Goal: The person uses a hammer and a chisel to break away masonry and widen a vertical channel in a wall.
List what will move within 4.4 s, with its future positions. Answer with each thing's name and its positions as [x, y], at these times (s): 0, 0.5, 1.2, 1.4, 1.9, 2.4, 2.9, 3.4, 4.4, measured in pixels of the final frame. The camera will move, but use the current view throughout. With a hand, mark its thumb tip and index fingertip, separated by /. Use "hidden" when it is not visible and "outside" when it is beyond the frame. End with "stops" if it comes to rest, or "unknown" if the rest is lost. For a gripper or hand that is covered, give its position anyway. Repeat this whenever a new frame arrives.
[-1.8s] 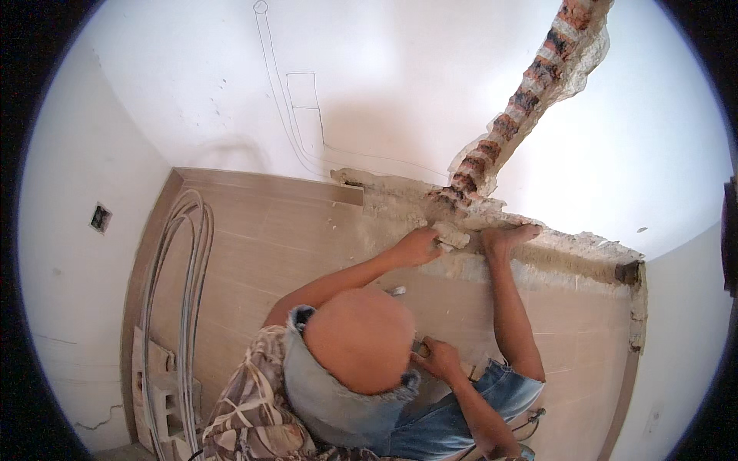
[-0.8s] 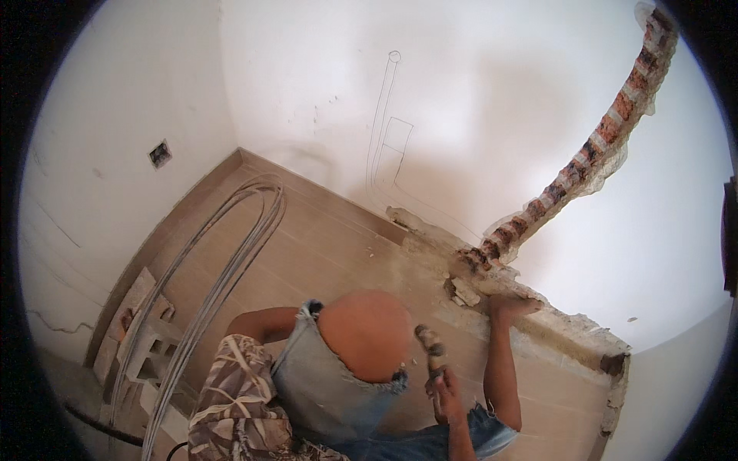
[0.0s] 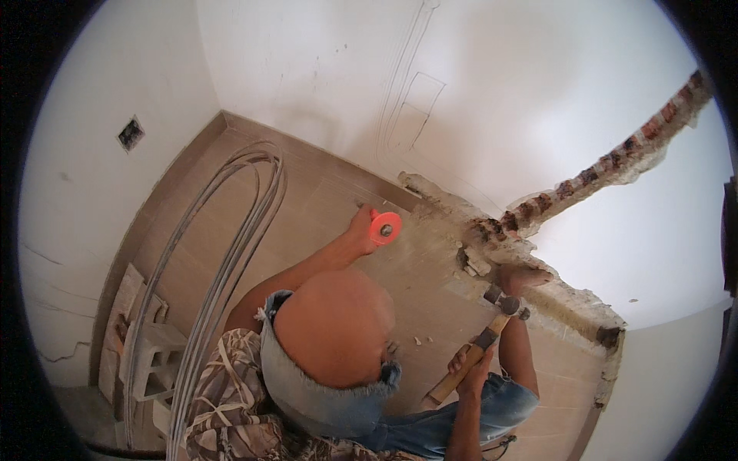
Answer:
ball-peen hammer with wooden handle: [484, 339] [522, 322] [479, 350] [481, 349] [455, 333] [424, 353] [414, 283] [418, 261] [430, 250]
chisel with orange hand guard: [383, 226] [410, 226] [430, 266] [428, 265] [396, 219] [386, 212] [393, 205] [399, 197] [416, 198]
left hand: [375, 207]/[381, 215] [406, 198]/[413, 208] [437, 244]/[438, 253] [433, 240]/[436, 250] [394, 193]/[406, 204] [391, 186]/[401, 199] [397, 184]/[402, 192] [403, 178]/[406, 187] [410, 177]/[410, 182]
right hand: [497, 347]/[473, 344] [513, 339]/[497, 317] [477, 368]/[461, 356] [487, 366]/[464, 354] [453, 357]/[439, 347] [409, 347]/[420, 322] [397, 296]/[406, 292] [404, 284]/[411, 286] [417, 263]/[415, 268]

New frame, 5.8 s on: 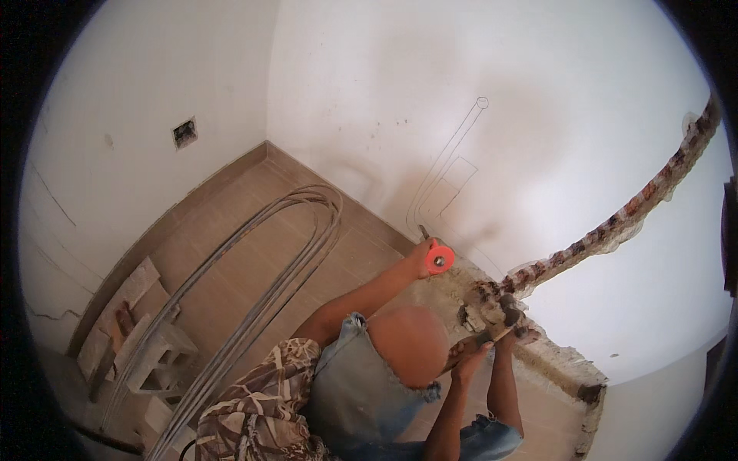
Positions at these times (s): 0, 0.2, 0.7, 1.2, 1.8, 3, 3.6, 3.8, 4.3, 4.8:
ball-peen hammer with wooden handle: [489, 327] [501, 326] [456, 298] [394, 345] [403, 337] [554, 360] [564, 337] [477, 320] [534, 366] [527, 340]
chisel with orange hand guard: [437, 256] [442, 277] [388, 289] [396, 277] [396, 277] [443, 256] [445, 258] [441, 258] stops
left hand: [439, 245]/[439, 252] [442, 265]/[444, 272] [395, 274]/[400, 286] [401, 261]/[407, 272] [403, 257]/[409, 268] [435, 240]/[437, 245] [435, 240]/[438, 246] [435, 241]/[438, 247] [432, 239]/[436, 244] [433, 238]/[435, 240]
right hand: [492, 345]/[468, 343] [502, 337]/[473, 327] [451, 313]/[452, 311] [397, 356]/[409, 345] [407, 339]/[419, 327] [540, 379]/[529, 333] [557, 363]/[531, 321] [507, 343]/[502, 311] [511, 368]/[519, 325] [507, 341]/[500, 313]

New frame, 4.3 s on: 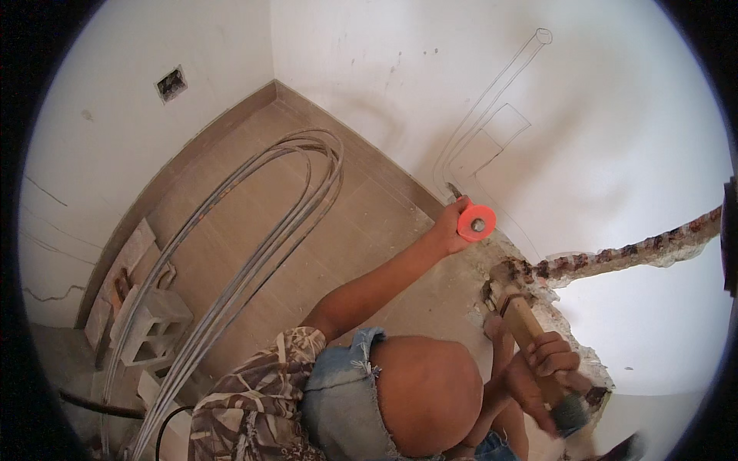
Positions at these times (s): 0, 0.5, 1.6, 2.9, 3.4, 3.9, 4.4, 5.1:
ball-peen hammer with wooden handle: [556, 392] [556, 352] [503, 294] [492, 308] [488, 296] [526, 333] [484, 270] [513, 293]
chisel with orange hand guard: [473, 220] [475, 218] [476, 217] [436, 241] [446, 248] [473, 218] [475, 211] [482, 220]
left hand: [470, 200]/[474, 206] [471, 198]/[474, 202] [470, 197]/[472, 203] [441, 220]/[447, 230] [444, 222]/[447, 231] [469, 197]/[471, 201] [470, 194]/[470, 201] [473, 202]/[475, 210]
right hand: [530, 388]/[553, 335] [535, 350]/[534, 308] [526, 306]/[519, 284] [509, 314]/[497, 297] [502, 326]/[484, 306] [529, 354]/[508, 321] [484, 282]/[468, 281] [501, 303]/[487, 298]

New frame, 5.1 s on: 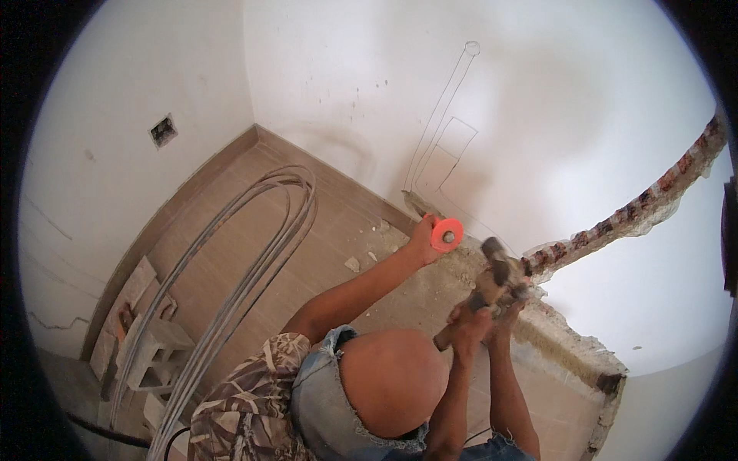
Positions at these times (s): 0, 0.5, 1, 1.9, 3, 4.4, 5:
ball-peen hammer with wooden handle: [484, 295] [489, 311] [584, 361] [529, 321] [517, 323] [414, 319] [427, 293]
chisel with orange hand guard: [444, 232] [449, 223] [442, 218] [456, 266] [432, 241] [416, 248] [418, 240]
left hand: [433, 215]/[436, 223] [454, 223]/[452, 216] [422, 203]/[428, 208] [449, 248]/[453, 254] [443, 240]/[445, 240] [420, 227]/[426, 233] [421, 219]/[428, 228]
right hand: [472, 307]/[461, 305] [462, 305]/[463, 299] [569, 394]/[568, 325] [539, 343]/[510, 312] [515, 337]/[491, 320] [409, 315]/[423, 309] [428, 300]/[427, 305]

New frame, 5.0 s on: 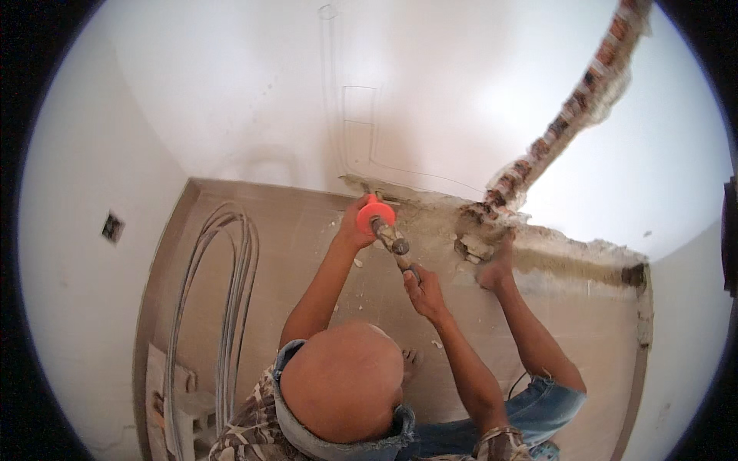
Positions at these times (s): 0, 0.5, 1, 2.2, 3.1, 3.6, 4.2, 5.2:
ball-peen hammer with wooden handle: [404, 263] [455, 360] [447, 359] hidden [462, 355] [637, 362] [579, 320] [514, 336]
chisel with orange hand guard: [375, 213] [365, 273] [321, 256] [357, 338] [392, 297] [479, 261] [481, 245] [486, 233]
left hand: [369, 192]/[379, 198] [363, 252]/[371, 259] [326, 246]/[323, 239] [355, 331]/[347, 325] [394, 280]/[399, 283] [489, 239]/[488, 249] [486, 220]/[484, 230] [493, 220]/[493, 219]
right hand: [406, 270]/[409, 274] [446, 366]/[451, 372] [440, 372]/[444, 374] [451, 371]/[453, 377] [458, 359]/[451, 370] [630, 386]/[620, 323] [579, 346]/[553, 306] [514, 358]/[493, 346]

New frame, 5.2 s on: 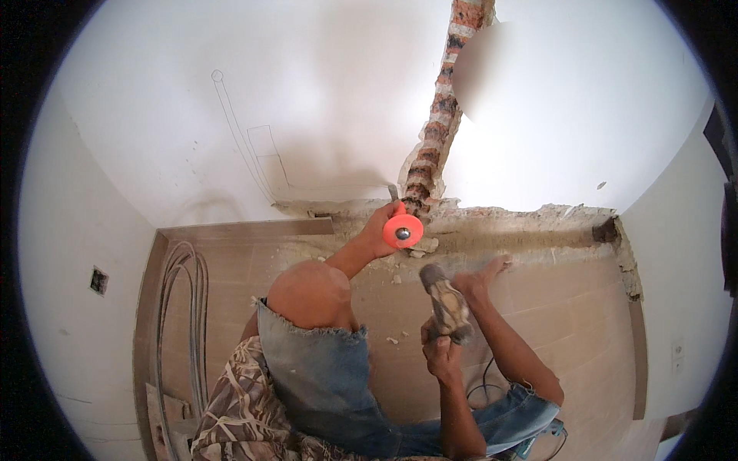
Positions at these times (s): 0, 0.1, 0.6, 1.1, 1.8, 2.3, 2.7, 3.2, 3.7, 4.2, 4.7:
ball-peen hammer with wooden handle: [444, 317] [428, 309] [464, 305] [483, 302] [445, 297] [456, 288] [446, 290] [487, 379] [516, 333] [448, 281] [423, 275]
left hand: [405, 212]/[407, 212] [403, 217]/[401, 216] [400, 207]/[403, 215] [398, 204]/[404, 207] [394, 211]/[404, 215] [391, 214]/[401, 219] [391, 213]/[399, 216] [398, 205]/[403, 209] [400, 202]/[403, 206] [400, 200]/[406, 202] [395, 196]/[402, 204]
right hand: [444, 338]/[430, 331] [426, 328]/[419, 326] [448, 314]/[448, 304] [490, 312]/[475, 309] [448, 305]/[431, 317] [460, 302]/[438, 306] [448, 306]/[433, 315] [437, 348]/[444, 335] [504, 333]/[473, 309] [440, 303]/[432, 299] [425, 288]/[420, 306]

